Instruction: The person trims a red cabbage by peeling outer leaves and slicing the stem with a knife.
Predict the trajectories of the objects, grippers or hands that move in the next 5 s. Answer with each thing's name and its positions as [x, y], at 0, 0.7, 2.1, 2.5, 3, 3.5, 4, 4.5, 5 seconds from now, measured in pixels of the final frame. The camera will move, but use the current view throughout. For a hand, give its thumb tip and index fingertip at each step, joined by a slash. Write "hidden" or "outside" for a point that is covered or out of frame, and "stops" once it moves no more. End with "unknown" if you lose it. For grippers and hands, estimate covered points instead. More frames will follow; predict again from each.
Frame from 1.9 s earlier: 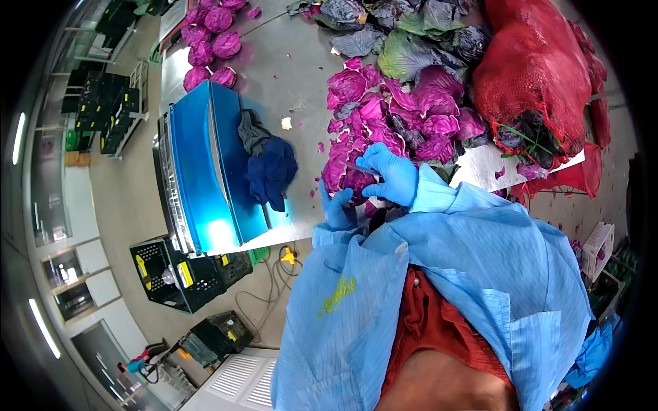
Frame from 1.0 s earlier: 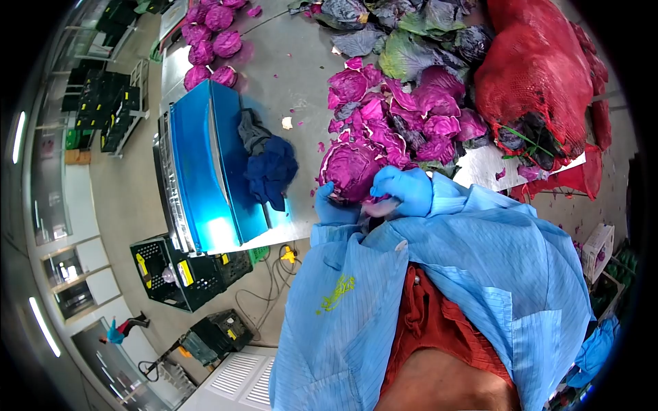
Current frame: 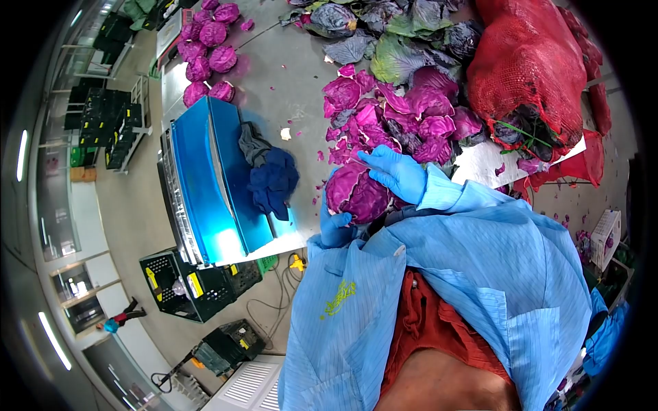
red cabbage head: [357, 192] [350, 197] [368, 202] [375, 201] [377, 201] [379, 204] [373, 202] [369, 205] [362, 203]
small curved knife: [376, 162] [405, 134] hidden [366, 160] [371, 170] [377, 181] [429, 160] [395, 169] [378, 147]
left hand: [350, 218]/[344, 176] [328, 223]/[345, 189] [360, 227]/[349, 175] [365, 229]/[365, 178] [372, 228]/[367, 176] [375, 229]/[372, 179] [365, 232]/[364, 180] [361, 235]/[358, 183] [350, 229]/[350, 180]
right hand: [373, 173]/[359, 153] [396, 147]/[386, 156] [367, 198]/[347, 183] [377, 186]/[375, 184] [387, 200]/[359, 165] [383, 202]/[362, 185] [416, 193]/[395, 166] [386, 196]/[367, 173] [370, 173]/[369, 174]

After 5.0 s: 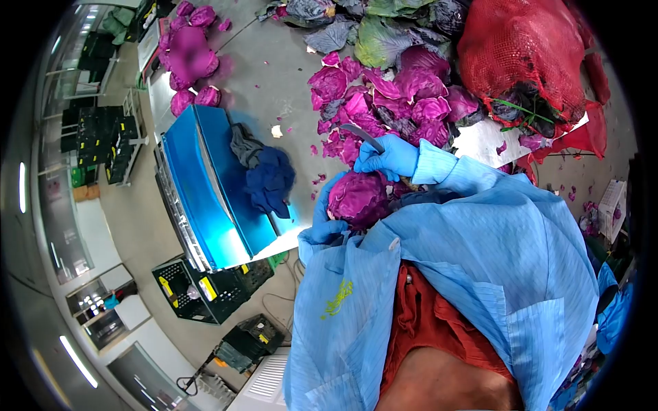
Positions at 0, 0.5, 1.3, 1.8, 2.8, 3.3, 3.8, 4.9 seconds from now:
red cabbage head: [358, 199] [352, 197] [372, 196] [373, 193] [362, 195] [367, 199] [369, 196] [358, 194]
small curved knife: [368, 140] [387, 123] [369, 182] [371, 180] [370, 184] [369, 186] hidden [385, 137]
left hand: [346, 227]/[344, 176] [335, 214]/[347, 174] [352, 194]/[359, 166] [354, 192]/[362, 166] [351, 204]/[348, 168] [361, 206]/[356, 173] [371, 219]/[355, 171] [347, 208]/[341, 166]
right hand: [362, 168]/[362, 169] [375, 159]/[358, 127] [378, 187]/[357, 164] [387, 180]/[359, 155] [380, 163]/[361, 119] [370, 183]/[365, 166] [376, 165]/[356, 134] [376, 167]/[357, 147]

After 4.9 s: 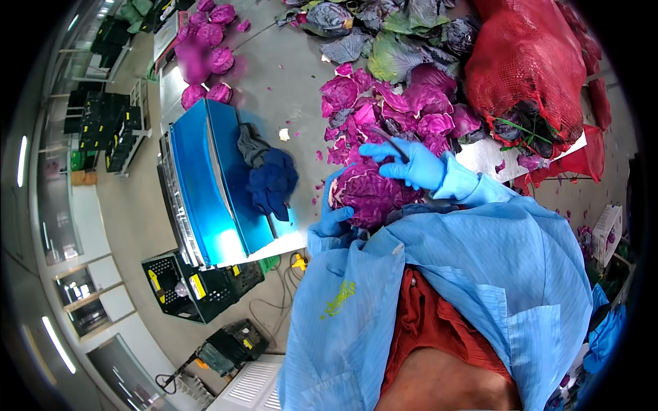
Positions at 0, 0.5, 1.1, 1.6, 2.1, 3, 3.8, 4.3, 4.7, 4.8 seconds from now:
red cabbage head: [363, 197] [364, 201] [368, 206] [368, 204] [370, 202] [368, 203] [372, 202] stops
small curved knife: [393, 144] [395, 151] [393, 164] [385, 176] [391, 164] [391, 177] [391, 163] [378, 168] [378, 161] [379, 160]
left hand: [352, 210]/[347, 170] [346, 213]/[346, 171] [349, 218]/[361, 178] [349, 216]/[355, 175] [354, 214]/[358, 171] [366, 222]/[352, 175] [372, 223]/[359, 174] stops
right hand: [383, 172]/[366, 152] [379, 178]/[378, 177] [380, 173]/[375, 169] [382, 190]/[363, 170] [381, 181]/[380, 179] [381, 198]/[364, 173] [376, 193]/[367, 175] [372, 185]/[369, 178] [375, 182]/[375, 179] [374, 181]/[374, 179]

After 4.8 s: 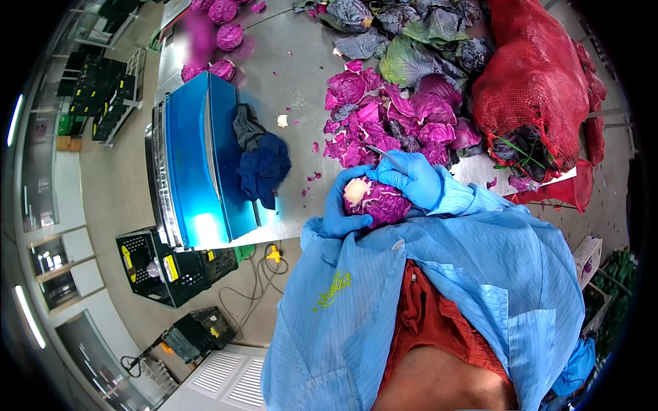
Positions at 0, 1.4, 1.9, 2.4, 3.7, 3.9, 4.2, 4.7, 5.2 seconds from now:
small curved knife: [387, 157] hidden [393, 182] [390, 165] [401, 183] [403, 182] [405, 172] [409, 166] [398, 180]
right hand: [380, 178]/[379, 176] [389, 174]/[380, 168] [385, 195]/[374, 169] [387, 192]/[386, 181] [395, 198]/[382, 176] [394, 193]/[386, 179] [396, 192]/[393, 186] [396, 187]/[388, 174] [395, 206]/[386, 183]

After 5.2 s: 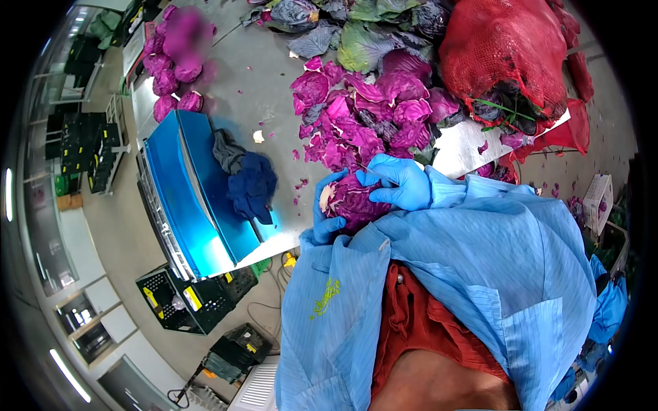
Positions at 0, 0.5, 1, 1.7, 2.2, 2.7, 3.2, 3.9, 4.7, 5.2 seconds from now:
small curved knife: [373, 175] [373, 160] [367, 139] [362, 159] [358, 172] [361, 123] [363, 149] [364, 141] [367, 145] [355, 174]
left hand: [345, 223]/[339, 173] [348, 220]/[343, 170] [347, 219]/[344, 170] [342, 204]/[358, 159] [345, 203]/[361, 163] [342, 205]/[360, 165] [343, 209]/[356, 167] [343, 206]/[355, 165] [332, 195]/[361, 168] [340, 192]/[366, 170]
right hand: [376, 202]/[361, 181] [379, 198]/[371, 188] [365, 178]/[363, 176] [363, 183]/[331, 171] [366, 181]/[335, 177] [352, 151]/[341, 142] [357, 173]/[348, 168] [357, 161]/[350, 157] [367, 183]/[341, 158] [357, 186]/[337, 172]

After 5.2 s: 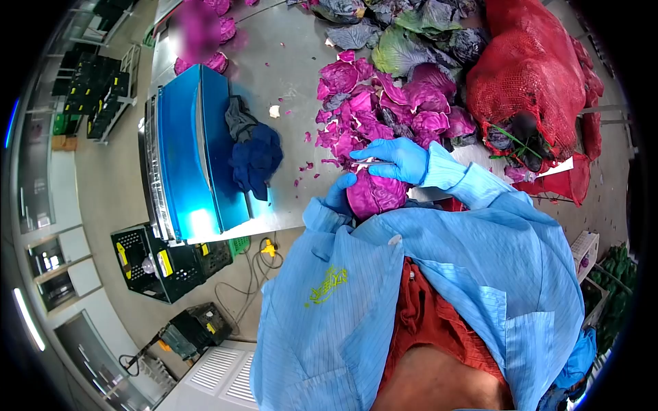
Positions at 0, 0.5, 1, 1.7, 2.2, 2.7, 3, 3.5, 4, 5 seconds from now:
red cabbage head: [376, 191] [377, 186] [352, 166] [353, 170] [355, 171] [358, 174] [356, 173] [353, 173] stops
small curved knife: [372, 161] [382, 124] [374, 147] [361, 162] [377, 155] [381, 149] [377, 150] [385, 132] [372, 163] [373, 155]
left hand: [352, 176]/[379, 163] [350, 176]/[377, 156] [320, 156]/[347, 145] [327, 161]/[345, 150] [329, 159]/[351, 151] [332, 158]/[356, 152] [329, 156]/[355, 151] [326, 157]/[351, 151] [327, 153]/[349, 151] [325, 159]/[345, 152]
right hand: [371, 174]/[355, 156] [374, 144]/[371, 137] [367, 174]/[366, 150] [372, 170]/[372, 158] [374, 164]/[379, 161] [375, 160]/[375, 157] [373, 159]/[373, 158] [369, 157]/[372, 152] [373, 164]/[375, 154] [363, 160]/[355, 141]

